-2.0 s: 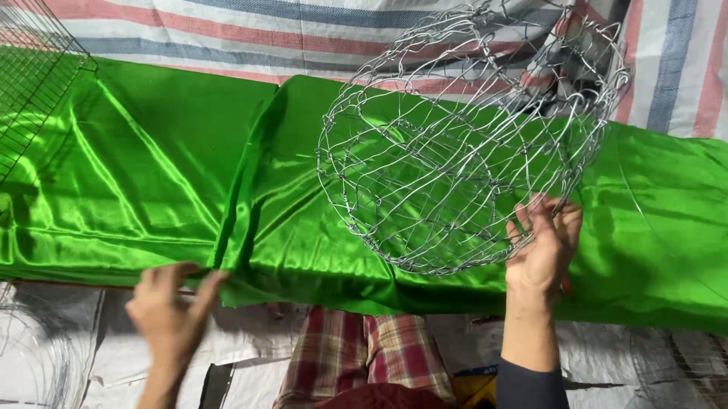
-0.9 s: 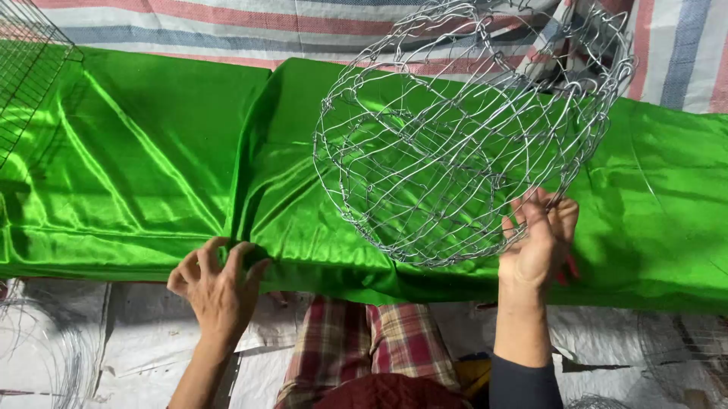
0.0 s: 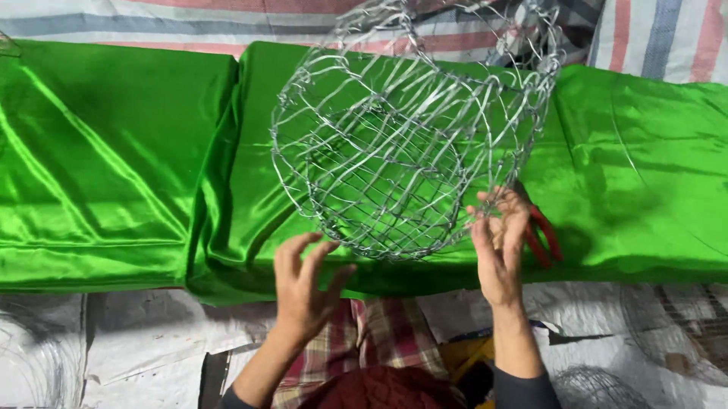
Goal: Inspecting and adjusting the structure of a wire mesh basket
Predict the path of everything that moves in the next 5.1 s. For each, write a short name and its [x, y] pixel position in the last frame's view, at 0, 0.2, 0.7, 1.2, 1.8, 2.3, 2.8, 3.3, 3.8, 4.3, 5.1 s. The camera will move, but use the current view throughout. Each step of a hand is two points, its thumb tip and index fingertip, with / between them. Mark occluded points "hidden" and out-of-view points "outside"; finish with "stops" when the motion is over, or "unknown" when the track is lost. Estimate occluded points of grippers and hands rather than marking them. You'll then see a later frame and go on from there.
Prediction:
silver wire mesh basket: [415, 123] [415, 124] [422, 127] [416, 130] [410, 132] [423, 144] [423, 138] [413, 145] [391, 106] [388, 129] [402, 128]
left hand: [352, 263]/[335, 238] [378, 256]/[367, 228] [370, 244]/[362, 232] [360, 242]/[366, 224] [358, 247]/[362, 229] [278, 151]/[264, 121] [304, 132]/[296, 102] [268, 109]/[289, 94] [345, 200]/[292, 137] [381, 155]/[381, 85] [392, 186]/[377, 141]
right hand: [476, 219]/[500, 191] [468, 236]/[510, 206] [465, 238]/[475, 228] [487, 227]/[484, 224] [483, 232]/[485, 224] [478, 178]/[500, 154] [370, 115]/[405, 38] [382, 37]/outside outside [426, 140]/[439, 132] [360, 239]/[382, 175]

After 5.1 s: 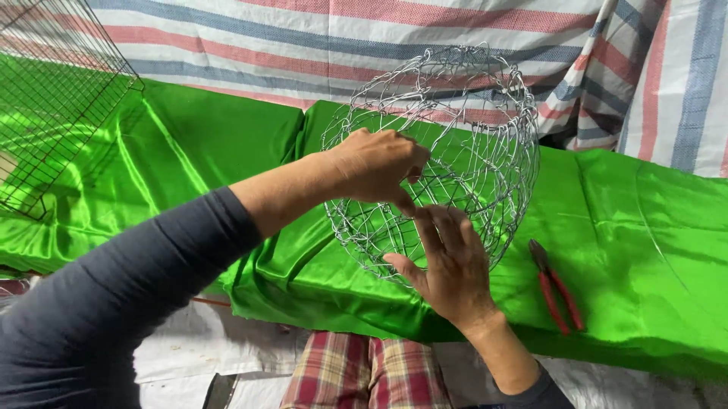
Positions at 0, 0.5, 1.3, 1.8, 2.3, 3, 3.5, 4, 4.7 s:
silver wire mesh basket: [432, 168] [430, 163] [422, 163] [423, 154] [428, 148] [426, 177] [399, 165] [396, 165] [404, 172]
left hand: [419, 216]/[409, 177] [396, 223]/[402, 177] [379, 213]/[405, 170] [384, 217]/[397, 179] [389, 204]/[407, 169] [458, 181]/[426, 204] [414, 133]/[407, 183] [414, 122]/[408, 179] [326, 203]/[345, 203]
right hand: [385, 259]/[411, 206] [384, 227]/[436, 160] [426, 87]/[443, 102] [415, 76]/[436, 138] [423, 77]/[444, 135] [434, 75]/[427, 60] [396, 61]/[402, 62] [403, 80]/[398, 62] [436, 60]/[439, 28]

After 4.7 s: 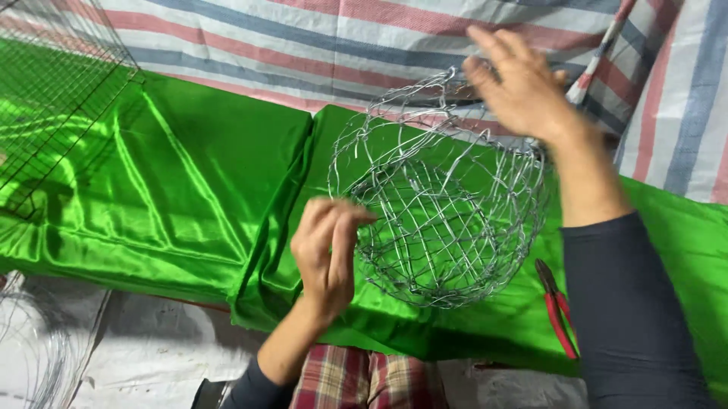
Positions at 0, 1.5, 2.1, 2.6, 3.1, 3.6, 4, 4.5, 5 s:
silver wire mesh basket: [441, 187] [452, 178] [453, 179] [453, 179] [490, 185] [478, 202] [482, 199] [474, 194] [480, 199]
left hand: [355, 216]/[373, 216] [428, 275]/[398, 262] [403, 267]/[380, 227] [326, 150]/[332, 139] [357, 243]/[374, 210] [375, 289]/[359, 228] [393, 269]/[380, 240] [399, 266]/[374, 243] [393, 259]/[385, 231]
right hand: [477, 66]/[476, 29] [433, 281]/[455, 293] [463, 282]/[487, 259] [566, 236]/[546, 223] [599, 192]/[565, 184] [631, 228]/[624, 222] [396, 291]/[427, 271] [400, 273]/[418, 295] [422, 293]/[441, 288]

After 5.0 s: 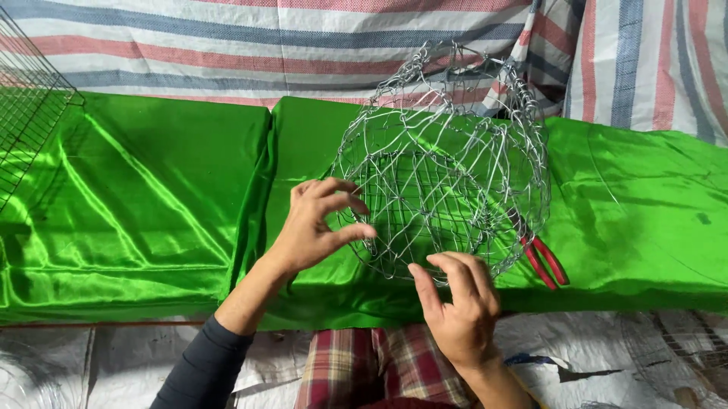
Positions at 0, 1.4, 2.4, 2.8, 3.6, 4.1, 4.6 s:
silver wire mesh basket: [444, 166] [424, 169] [437, 181] [445, 187] [441, 183] [440, 190] [452, 191]
left hand: [376, 240]/[364, 217] [333, 142]/[331, 118] [500, 79]/[465, 60] [497, 120]/[462, 70] [506, 32]/[470, 45] [491, 77]/[459, 93] [496, 91]/[457, 93]
right hand: [409, 265]/[426, 255] [520, 212]/[508, 201] [501, 257]/[523, 221] [509, 259]/[527, 221] [506, 252]/[523, 217] [514, 257]/[529, 221] [511, 255]/[528, 221]

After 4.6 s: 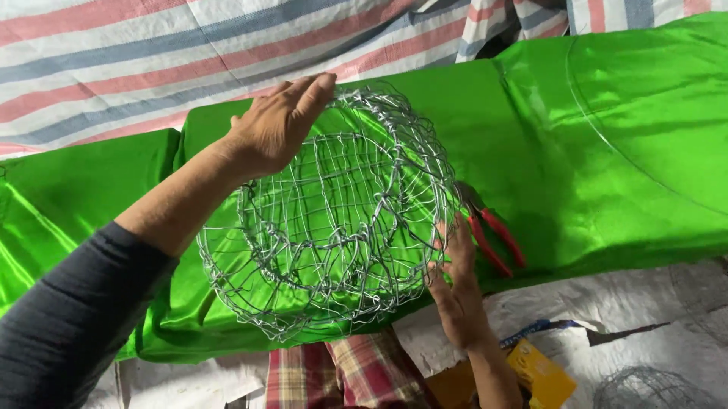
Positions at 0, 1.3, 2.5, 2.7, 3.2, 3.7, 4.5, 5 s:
silver wire mesh basket: [330, 214] [304, 188] [264, 188] [261, 198] [259, 189] [272, 183] [272, 186] [258, 196]
left hand: [320, 84]/[328, 80] [131, 201]/[187, 176] [196, 289]/[214, 269] [203, 288]/[215, 262] [199, 271]/[219, 254] [129, 254]/[160, 223] [124, 177]/[174, 150] [275, 327]/[229, 289]
right hand: [432, 270]/[459, 218] [445, 217]/[448, 181] [308, 350]/[306, 322] [284, 336]/[274, 311] [286, 333]/[268, 305] [432, 159]/[432, 137] [356, 253]/[400, 197] [340, 317]/[342, 284]

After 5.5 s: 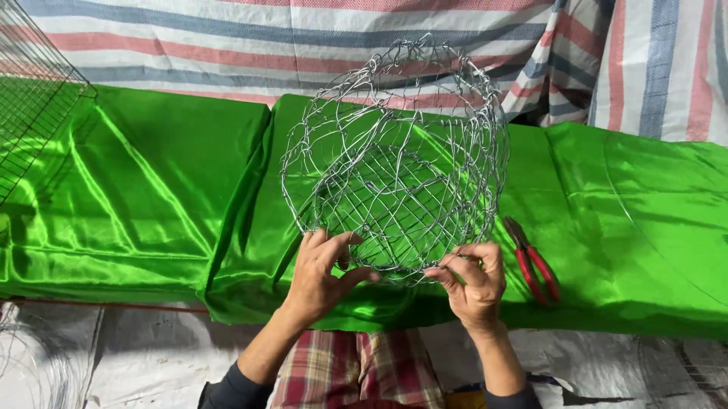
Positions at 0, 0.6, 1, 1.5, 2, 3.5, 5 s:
silver wire mesh basket: [396, 161] [392, 163] [390, 168] [407, 148] [402, 167] [403, 167] [406, 171]
left hand: [380, 275]/[363, 234] [369, 278]/[353, 231] [305, 223]/[279, 183] [281, 123]/[287, 110] [292, 141]/[283, 123] [373, 250]/[357, 262] [287, 152]/[295, 131]
right hand: [429, 270]/[437, 263] [432, 269]/[442, 261] [524, 217]/[521, 192] [517, 206]/[525, 183] [480, 258]/[516, 230] [401, 257]/[432, 234] [515, 217]/[507, 204]

